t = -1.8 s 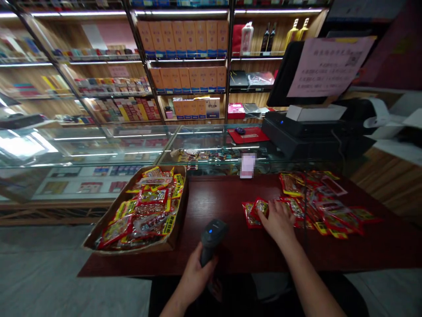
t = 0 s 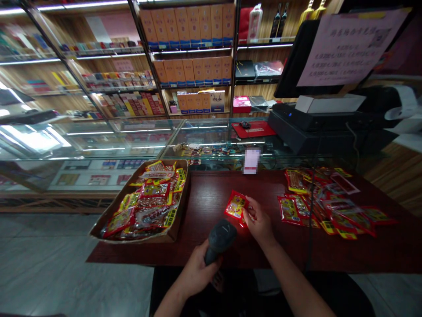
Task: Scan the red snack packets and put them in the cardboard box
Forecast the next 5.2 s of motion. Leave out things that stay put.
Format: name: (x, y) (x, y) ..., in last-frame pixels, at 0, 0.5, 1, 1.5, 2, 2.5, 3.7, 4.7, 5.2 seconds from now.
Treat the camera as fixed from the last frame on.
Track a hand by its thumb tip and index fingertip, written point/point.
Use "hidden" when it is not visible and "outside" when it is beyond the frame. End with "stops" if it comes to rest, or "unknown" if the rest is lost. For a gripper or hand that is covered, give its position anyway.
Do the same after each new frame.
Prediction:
square red snack packet: (236, 205) (214, 183) (175, 173) hidden hidden hidden hidden hidden hidden
square red snack packet: (245, 221) (245, 221) (245, 221) (245, 221) (244, 201) (240, 199) (175, 172) stops
square red snack packet: (289, 210) (289, 210) (289, 210) (289, 210) (289, 210) (289, 210) (289, 210) (244, 207) (243, 199)
left hand: (222, 261)/(222, 255) (219, 259)/(221, 243) (214, 268)/(221, 244) (216, 259)/(220, 240) (222, 254)/(219, 243) (223, 254)/(220, 245) (216, 259)/(218, 239) (220, 254)/(218, 240) (221, 257)/(220, 239)
right hand: (243, 210)/(243, 199) (219, 181)/(223, 165) (169, 176)/(173, 174) (227, 191)/(231, 180) (243, 205)/(242, 199) (240, 203)/(239, 199) (186, 177)/(183, 173) (245, 211)/(246, 203) (240, 205)/(242, 200)

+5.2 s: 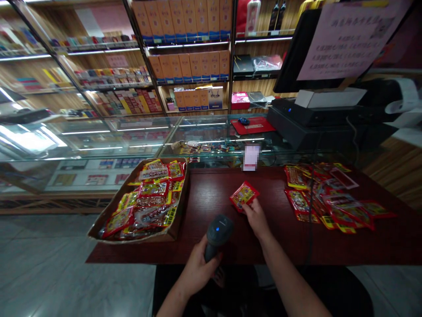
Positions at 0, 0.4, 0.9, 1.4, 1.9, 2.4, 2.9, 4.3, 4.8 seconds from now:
square red snack packet: (244, 196) (242, 198) (242, 200) (239, 201) (233, 204) (181, 166) (177, 170) stops
square red snack packet: (298, 201) (298, 201) (298, 201) (298, 201) (298, 201) (298, 201) (296, 198) (240, 199) (237, 201)
left hand: (223, 254)/(221, 237) (224, 256)/(222, 241) (222, 259)/(224, 244) (221, 263)/(226, 246) (224, 256)/(225, 240) (219, 257)/(221, 241) (221, 251)/(220, 243) (225, 257)/(224, 250) (226, 255)/(224, 249)
right hand: (241, 202)/(243, 197) (244, 203)/(240, 200) (243, 204)/(241, 202) (242, 204)/(240, 201) (238, 207)/(235, 204) (187, 165)/(185, 164) (276, 198)/(290, 193) (241, 206)/(236, 206) (239, 208)/(234, 208)

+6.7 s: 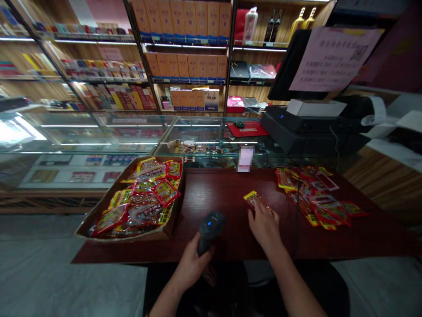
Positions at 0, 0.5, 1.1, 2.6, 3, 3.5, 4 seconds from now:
long yellow-ended snack packet: (255, 203) (241, 206) (227, 201) (154, 212) stops
small clear snack packet: hidden hidden hidden hidden hidden (287, 174) (237, 213)
long yellow-ended snack packet: hidden hidden hidden (273, 178) (270, 194) stops
left hand: (217, 248)/(214, 236) (218, 257)/(217, 249) (217, 253)/(216, 236) (218, 244)/(213, 235) (218, 243)/(212, 235) (215, 243)/(211, 239) (217, 247)/(213, 238)
right hand: (254, 210)/(255, 200) (246, 210)/(244, 204) (230, 201)/(231, 192) (276, 191)/(275, 182) (278, 173)/(276, 172) (281, 174)/(278, 173) (245, 211)/(248, 198)

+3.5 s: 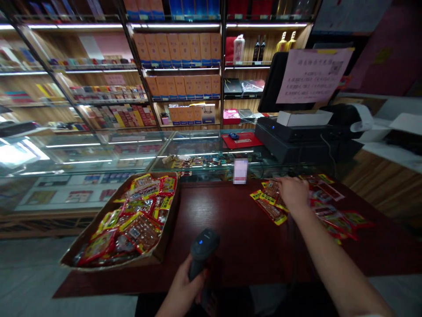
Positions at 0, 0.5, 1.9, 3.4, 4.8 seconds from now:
handheld barcode scanner: (203, 249) (205, 251) (208, 253) (203, 250) (209, 261)
small clear snack packet: (285, 186) (235, 231) (234, 227) hidden hidden
long yellow-ended snack packet: (268, 207) (268, 207) (268, 207) (266, 206) (228, 220)
left hand: (210, 269)/(207, 262) (212, 273)/(209, 261) (214, 275)/(211, 265) (210, 267)/(206, 254) (212, 283)/(212, 269)
right hand: (279, 186)/(276, 185) (243, 229)/(247, 214) (250, 239)/(240, 230) (261, 216)/(262, 209) (233, 228)/(235, 215)

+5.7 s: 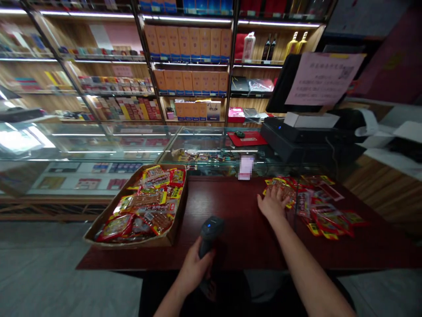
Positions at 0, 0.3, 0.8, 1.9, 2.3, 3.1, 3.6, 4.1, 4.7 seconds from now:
handheld barcode scanner: (210, 234) (210, 233) (211, 234) (211, 237) (208, 236) (211, 236) (215, 244) (212, 246) (209, 238)
long yellow-ended snack packet: (278, 188) (247, 200) (236, 207) (194, 191) (160, 182) hidden hidden hidden hidden
long yellow-ended snack packet: hidden (280, 193) (280, 193) (280, 193) (280, 193) (248, 203) (238, 208) (231, 209) (162, 173)
left hand: (216, 251)/(212, 242) (217, 249)/(213, 242) (217, 251)/(213, 241) (216, 254)/(215, 244) (217, 253)/(214, 243) (219, 251)/(215, 244) (218, 263)/(217, 253) (219, 267)/(219, 257) (216, 257)/(214, 239)
right hand: (258, 195)/(265, 189) (252, 210)/(254, 211) (244, 209)/(241, 194) (198, 191)/(197, 184) (169, 188)/(170, 181) (252, 213)/(258, 204) (245, 217)/(244, 202) (243, 219)/(241, 204) (168, 179)/(168, 164)

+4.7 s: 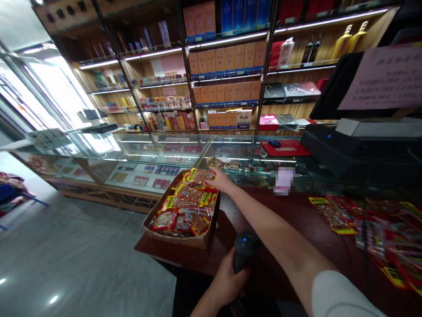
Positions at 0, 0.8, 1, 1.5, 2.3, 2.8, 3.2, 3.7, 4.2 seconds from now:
long yellow-ended snack packet: (331, 216) (300, 214) (297, 214) (274, 222) (261, 202) (199, 181) (202, 178) stops
red snack packet: hidden (339, 206) (339, 206) (339, 206) (339, 206) (339, 206) (339, 206) (338, 203) (298, 222)
left hand: (253, 271)/(249, 251) (255, 264)/(247, 256) (257, 267)/(249, 259) (256, 273)/(249, 268) (254, 271)/(250, 256) (252, 273)/(248, 251) (249, 264)/(243, 261) (250, 261)/(243, 264) (251, 264)/(244, 264)
right hand: (206, 183)/(206, 169) (300, 229)/(298, 229) (302, 227)/(317, 222) (286, 235)/(287, 226) (270, 214)/(275, 206) (205, 181)/(204, 176) (235, 180)/(232, 170) (335, 203)/(344, 198) (311, 215)/(306, 202)

